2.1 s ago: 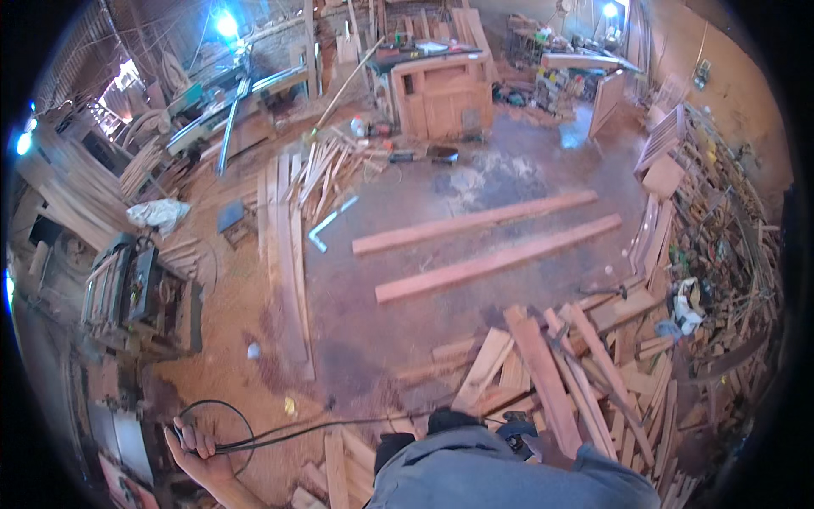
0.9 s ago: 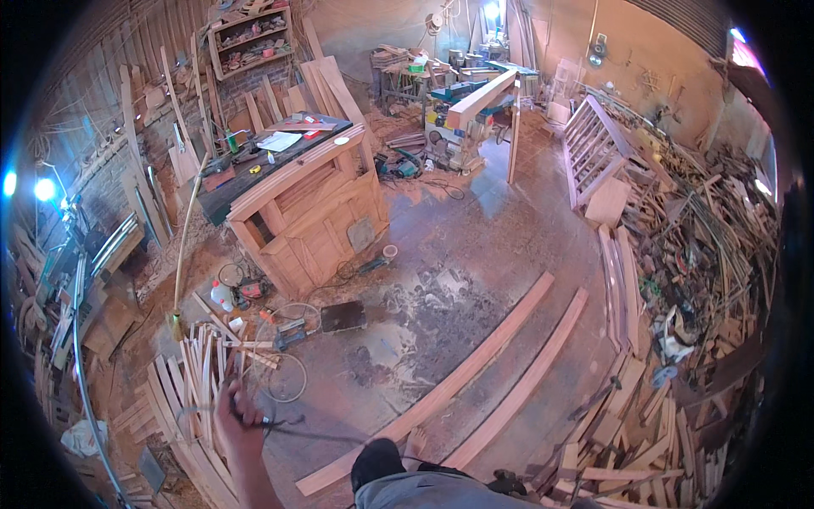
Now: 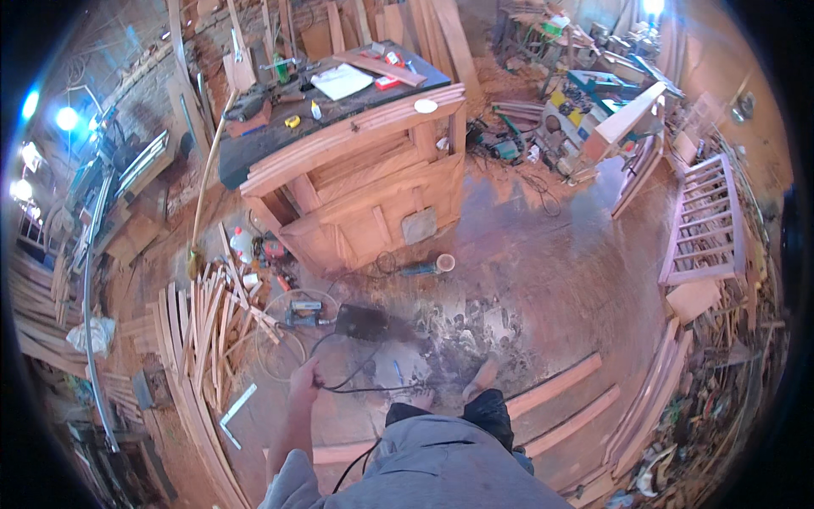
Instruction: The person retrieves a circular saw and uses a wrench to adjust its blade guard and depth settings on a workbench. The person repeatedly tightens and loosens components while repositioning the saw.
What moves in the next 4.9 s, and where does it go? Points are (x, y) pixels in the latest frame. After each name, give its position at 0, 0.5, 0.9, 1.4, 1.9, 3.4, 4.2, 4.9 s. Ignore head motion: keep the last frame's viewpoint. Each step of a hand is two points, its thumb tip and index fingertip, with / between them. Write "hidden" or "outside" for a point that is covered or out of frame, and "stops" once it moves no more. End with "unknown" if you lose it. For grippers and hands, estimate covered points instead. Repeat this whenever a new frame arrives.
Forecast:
red and grey power router: (521, 461) (575, 357) (574, 258) (522, 154) (487, 90) (444, 62) (447, 71) (447, 71)
thin curved wooden strip: (379, 67) (379, 67) (379, 67) (379, 67) (379, 67) (379, 67) (361, 76) (346, 82)
left hand: (316, 359)/(315, 367) (396, 405)/(390, 405) (455, 289)/(449, 291) (487, 174)/(506, 173) (454, 111)/(467, 108) (453, 102)/(447, 98) (457, 96)/(453, 93) (451, 101)/(446, 99)
right hand: (514, 430)/(515, 430) (582, 358)/(581, 357) (585, 258)/(587, 266) (532, 151)/(536, 156) (500, 79)/(506, 83) (450, 57)/(448, 57) (389, 94)/(381, 88) (423, 68)/(416, 74)

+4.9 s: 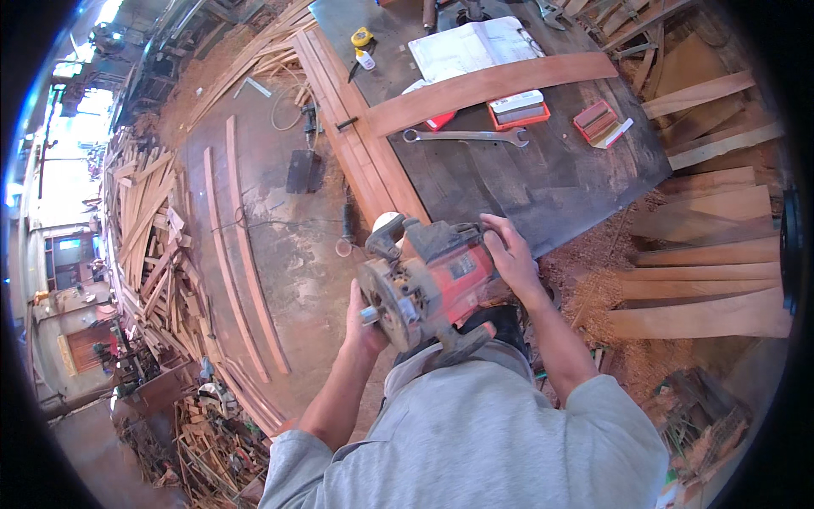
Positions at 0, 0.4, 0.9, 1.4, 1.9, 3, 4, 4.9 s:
red and grey power router: (432, 286) (431, 265) (508, 229) (506, 208) stops
silver combination wrench: (466, 136) (466, 136) (466, 136) (466, 136) (466, 136) (428, 167) (377, 98) (410, 248)
left hand: (357, 277)/(388, 271) (360, 252)/(395, 250) (453, 173)/(487, 188) (370, 242)/(392, 254) (400, 267)/(403, 274) (406, 162)/(411, 147) (404, 114)/(398, 122) (424, 239)/(415, 254)
right hand: (486, 237)/(484, 219) (462, 349)/(486, 318) (498, 293)/(534, 286) (463, 270)/(487, 268) (467, 305)/(489, 303) (480, 356)/(487, 364) (319, 411)/(325, 411) (428, 404)/(419, 397)

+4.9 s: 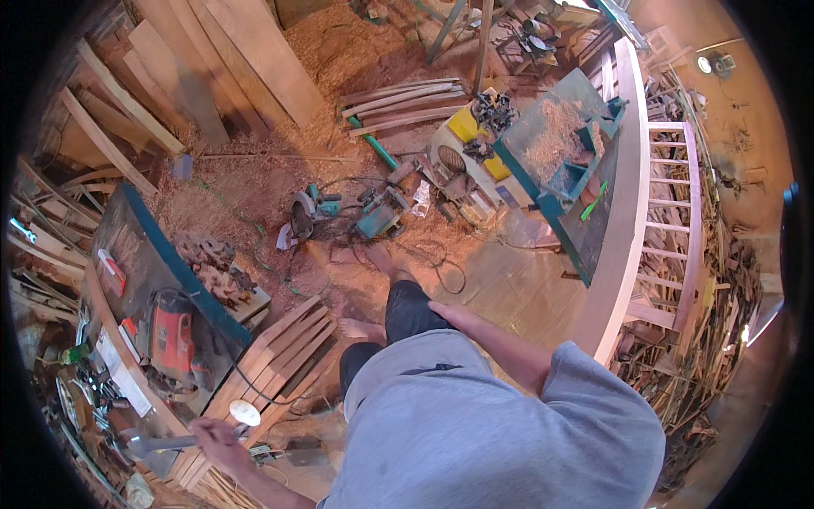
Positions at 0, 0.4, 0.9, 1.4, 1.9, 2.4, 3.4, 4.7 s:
silver combination wrench: (181, 442) (340, 339) (324, 369) (317, 344) (334, 353) (342, 353) (366, 382) (348, 401)
small metal router bit: hidden hidden hidden (491, 166) (502, 168) (451, 177) (258, 227) hidden
left hand: (195, 420)/(211, 421) (339, 372)/(341, 381) (330, 401)/(330, 408) (323, 380)/(324, 384) (335, 383)/(332, 391) (347, 386)/(347, 396) (384, 385)/(388, 389) (375, 388)/(384, 383)
right hand: (430, 303)/(434, 309) (414, 177)/(418, 184) (432, 165)/(435, 170) (486, 165)/(492, 173) (497, 158)/(499, 165) (517, 155)/(523, 157) (261, 220)/(259, 215) (163, 365)/(157, 365)

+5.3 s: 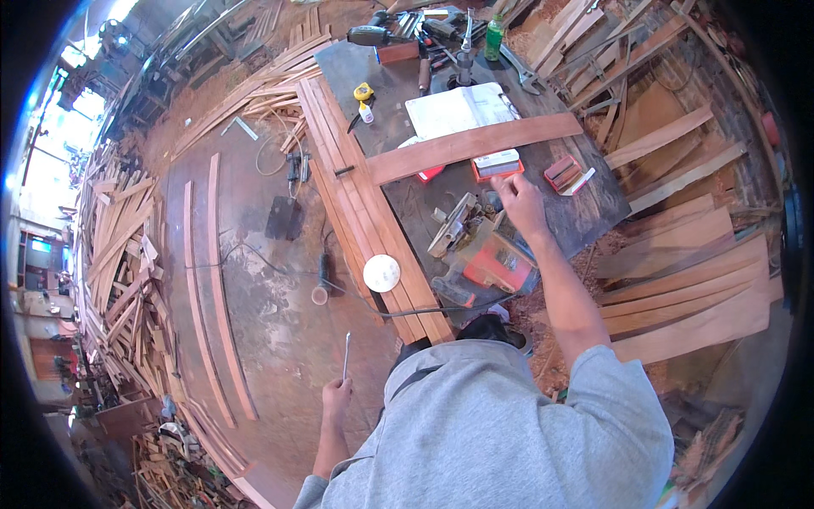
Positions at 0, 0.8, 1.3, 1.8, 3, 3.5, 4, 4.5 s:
silver combination wrench: (345, 363) (349, 346) (390, 326) (425, 209) (418, 294) (423, 289) (419, 314) (422, 288)
left hand: (349, 379)/(352, 388) (357, 367)/(359, 376) (394, 341)/(393, 344) (436, 229)/(429, 238) (419, 306)/(414, 314) (424, 307)/(419, 314) (419, 326)/(417, 329) (416, 314)/(416, 299)
right hand: (488, 188)/(500, 193) (480, 191)/(498, 196) (472, 209)/(495, 203) (472, 212)/(493, 201) (473, 206)/(490, 197) stops

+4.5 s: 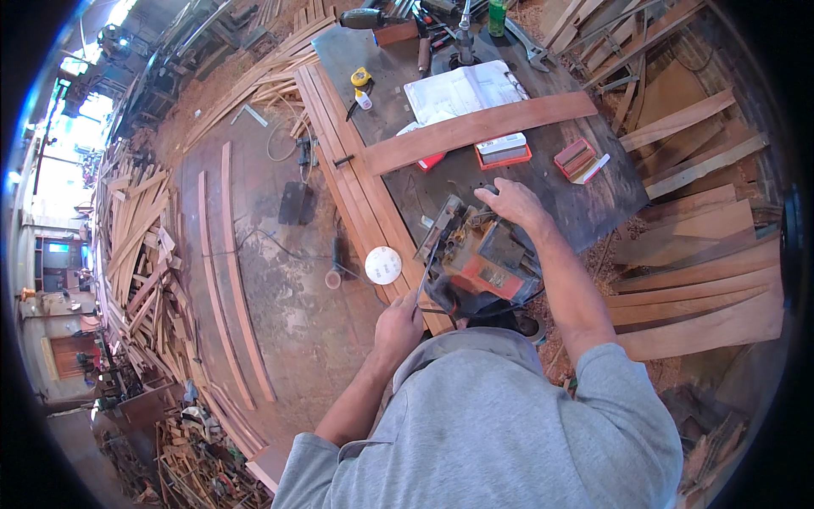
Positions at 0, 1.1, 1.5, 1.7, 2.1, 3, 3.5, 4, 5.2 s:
red and grey power router: (481, 258) (487, 245) (485, 248) (488, 256) (483, 261) (510, 237) (514, 228) (516, 218) (505, 227)
silver combination wrench: (422, 282) (418, 291) (428, 304) (432, 315) (417, 291) (473, 129) (445, 272) (457, 250) (416, 228)
left hand: (416, 309)/(416, 293) (409, 311)/(420, 313) (427, 324)/(425, 346) (431, 335)/(429, 352) (438, 342)/(435, 308) (490, 132)/(471, 151) (470, 243)/(461, 255) (481, 223)/(473, 230) (429, 197)/(433, 204)
right hand: (479, 192)/(496, 187) (427, 311)/(428, 305) (429, 314)/(432, 311) (436, 323)/(439, 320) (423, 323)/(426, 322) (457, 312)/(470, 306) (476, 278)/(495, 285) (476, 265)/(493, 274) (481, 211)/(478, 183)

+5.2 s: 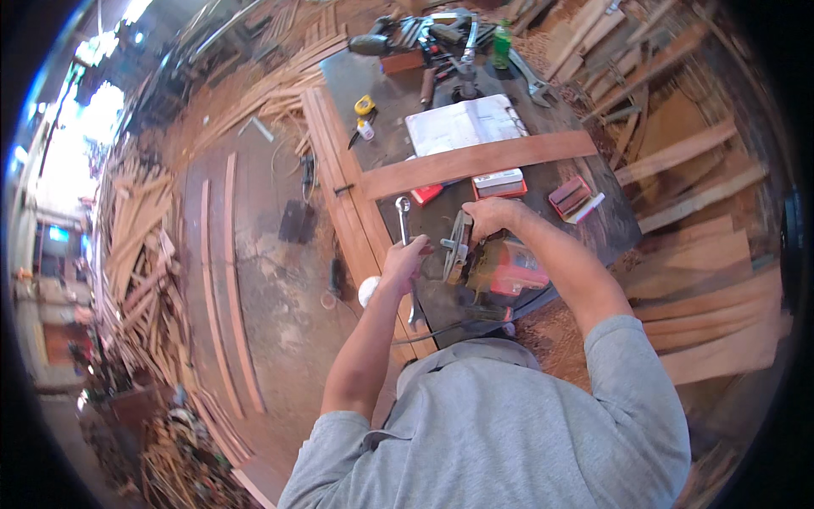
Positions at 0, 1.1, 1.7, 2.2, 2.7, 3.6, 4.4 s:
red and grey power router: (496, 263) (498, 270) (496, 259) (500, 255) (492, 258) (482, 288) (487, 263)
silver combination wrench: (410, 261) (364, 258) (446, 315) (439, 294) (440, 298) (476, 191) (440, 305)
left hand: (423, 232)/(428, 238) (365, 239)/(390, 248) (452, 309)/(453, 307) (446, 303)/(447, 285) (449, 310)/(448, 286) (514, 154)/(494, 156) (444, 299)/(446, 298)
right hand: (473, 247)/(472, 219) (482, 227)/(485, 215) (449, 309)/(463, 304) (449, 309)/(457, 306) (431, 315)/(427, 304) (420, 348)/(427, 345) (435, 320)/(434, 318)

